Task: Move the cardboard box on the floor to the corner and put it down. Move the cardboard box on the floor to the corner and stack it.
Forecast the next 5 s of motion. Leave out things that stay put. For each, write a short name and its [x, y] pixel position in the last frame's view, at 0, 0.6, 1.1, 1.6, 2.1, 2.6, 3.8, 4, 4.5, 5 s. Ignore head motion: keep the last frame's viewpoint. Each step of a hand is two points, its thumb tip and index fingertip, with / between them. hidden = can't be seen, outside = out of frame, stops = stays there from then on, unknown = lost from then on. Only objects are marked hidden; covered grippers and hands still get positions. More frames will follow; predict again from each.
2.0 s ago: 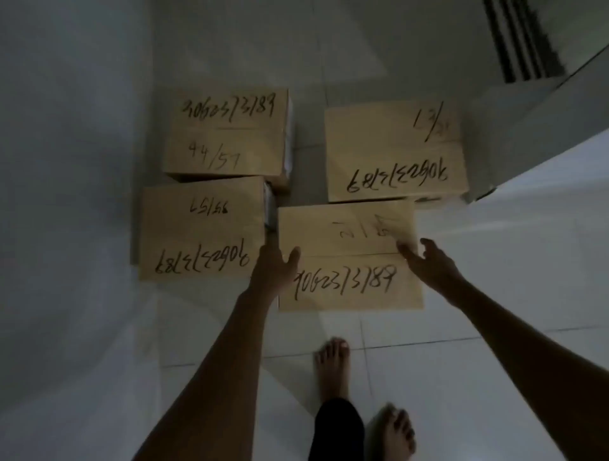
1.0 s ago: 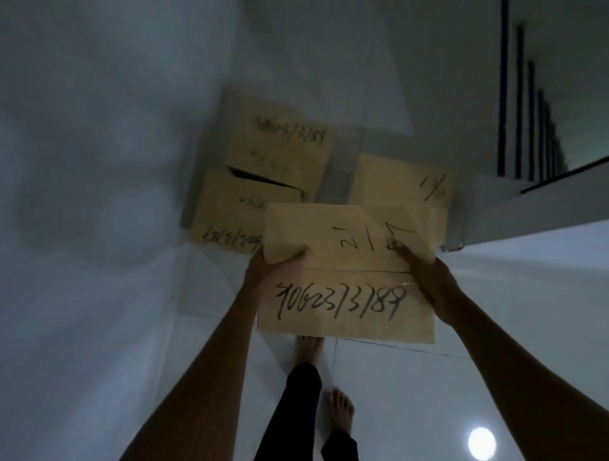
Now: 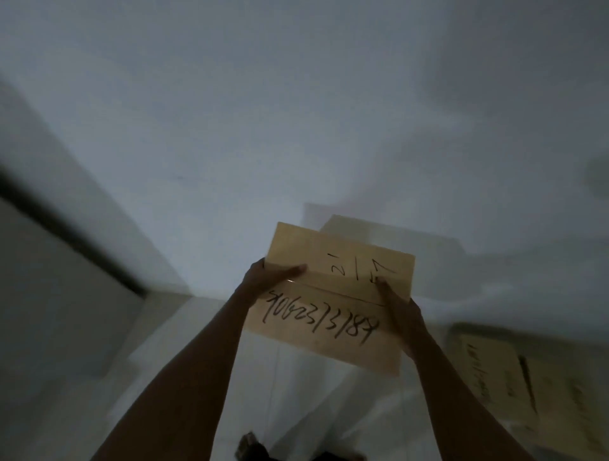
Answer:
cardboard box marked 21/57: [331, 297] [162, 313] [148, 299] [162, 316] [168, 317] [164, 311] [156, 305] stops
left hand: [307, 270]/[286, 266] [96, 290]/[92, 300] [90, 272]/[80, 285] [127, 296]/[116, 301] [137, 307]/[126, 303] [137, 308]/[128, 296] [158, 254]/[159, 230] [244, 273]/[250, 243] [412, 311]/[417, 285] [562, 360]/[557, 331]
right hand: [377, 280]/[381, 290] [180, 281]/[204, 289] [157, 275]/[177, 285] [166, 297]/[177, 303] [171, 301]/[176, 305] [171, 297]/[177, 302] [240, 269]/[284, 265] [316, 312]/[363, 317] [480, 395]/[529, 435] [606, 428]/outside

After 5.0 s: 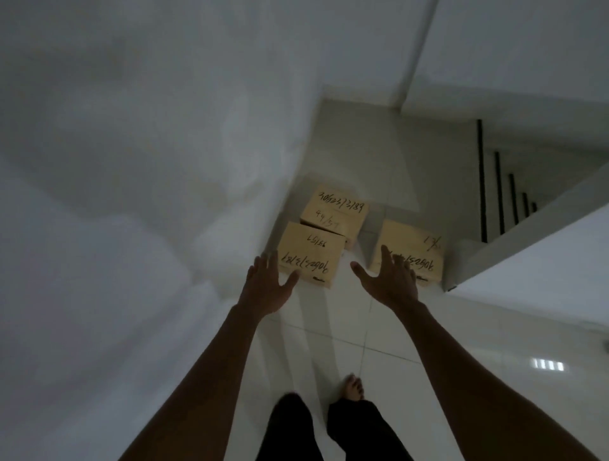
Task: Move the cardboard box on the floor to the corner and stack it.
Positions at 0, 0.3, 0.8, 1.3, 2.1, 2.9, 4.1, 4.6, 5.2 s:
cardboard box marked 35/57: [310, 253] [310, 253] [310, 253] [309, 254] [319, 218] outside outside outside outside
left hand: [298, 270]/[274, 248] [309, 224]/[290, 214] [299, 230]/[289, 229] [303, 286]/[297, 283] [277, 210]/[270, 234] outside outside outside outside
right hand: [353, 265]/[386, 246] [343, 226]/[372, 218] [330, 238]/[353, 244] [326, 245]/[335, 251] [338, 192]/[349, 199] outside outside outside outside

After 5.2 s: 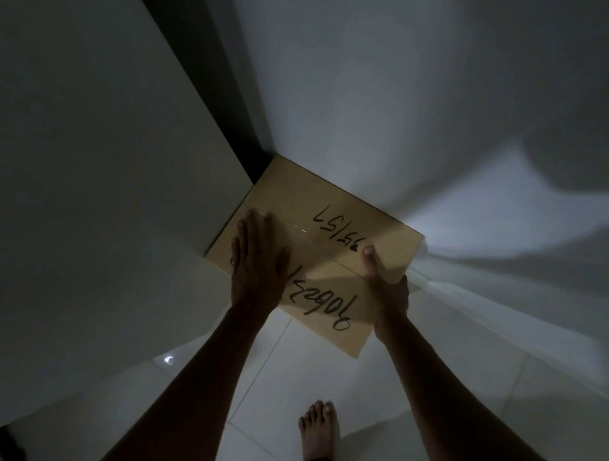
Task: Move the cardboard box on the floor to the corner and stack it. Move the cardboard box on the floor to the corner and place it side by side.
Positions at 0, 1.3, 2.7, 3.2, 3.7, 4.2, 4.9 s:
cardboard box marked 35/57: [316, 254] [326, 263] stops

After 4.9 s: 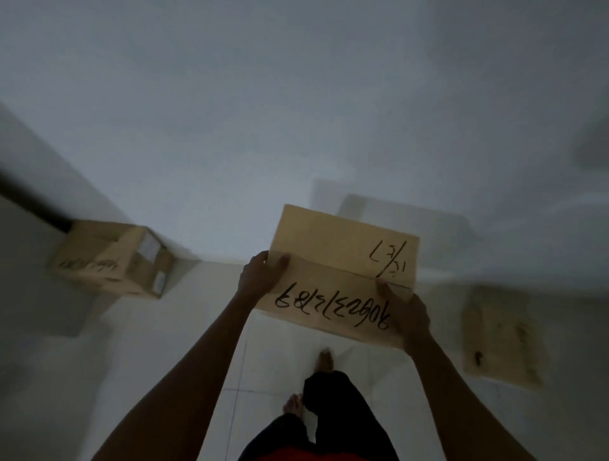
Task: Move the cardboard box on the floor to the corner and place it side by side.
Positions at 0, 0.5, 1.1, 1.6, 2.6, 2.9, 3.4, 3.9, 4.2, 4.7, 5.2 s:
cardboard box marked 15/57: [338, 276] [203, 243] [192, 272] [197, 280] [180, 271] stops
left hand: [289, 252]/[276, 256] [151, 232]/[142, 244] [166, 269]/[152, 273] [184, 307]/[180, 306] [172, 282]/[165, 268] [188, 284]/[184, 264] [290, 326]/[302, 292] [415, 309]/[428, 282] [481, 309]/[489, 287] [545, 323]/[542, 306] [521, 324]/[512, 311]
right hand: [378, 280]/[387, 295] [231, 234]/[250, 246] [208, 269]/[224, 278] [209, 275]/[222, 280] [207, 271]/[226, 269] [239, 288]/[264, 283] [339, 360]/[382, 361] [472, 388]/[514, 418] [542, 382]/[576, 416] [577, 368]/[586, 399] [521, 363]/[519, 389]

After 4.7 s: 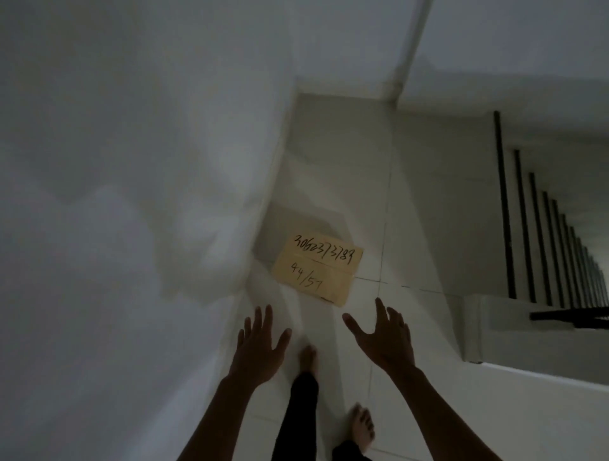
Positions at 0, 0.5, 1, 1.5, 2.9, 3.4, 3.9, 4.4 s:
cardboard box marked 44/57: [318, 267] [318, 267] [321, 270] [310, 283] outside outside outside outside
left hand: [286, 327]/[267, 302] [298, 252]/[283, 248] [302, 253]/[289, 254] [274, 272]/[260, 279] unknown
right hand: [346, 315]/[380, 297] [336, 267]/[361, 272] [338, 265]/[348, 269] [332, 265]/[341, 266] outside unknown

